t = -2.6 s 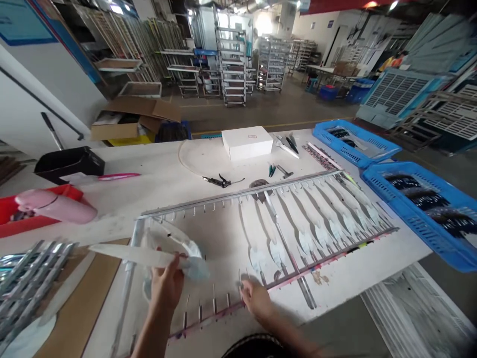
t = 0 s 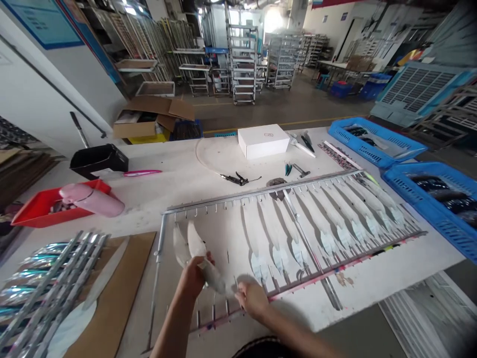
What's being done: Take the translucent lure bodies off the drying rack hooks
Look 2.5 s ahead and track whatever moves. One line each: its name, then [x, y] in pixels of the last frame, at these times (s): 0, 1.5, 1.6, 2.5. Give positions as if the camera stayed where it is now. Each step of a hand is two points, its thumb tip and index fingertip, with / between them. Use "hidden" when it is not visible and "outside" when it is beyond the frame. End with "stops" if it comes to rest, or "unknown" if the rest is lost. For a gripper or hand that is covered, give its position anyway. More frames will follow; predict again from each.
translucent white lure body: [200, 256] [227, 251] [228, 251] [235, 245]
left hand: [205, 256]/[207, 252] [235, 250]/[234, 257] [236, 247]/[234, 257] [191, 252]/[188, 253]

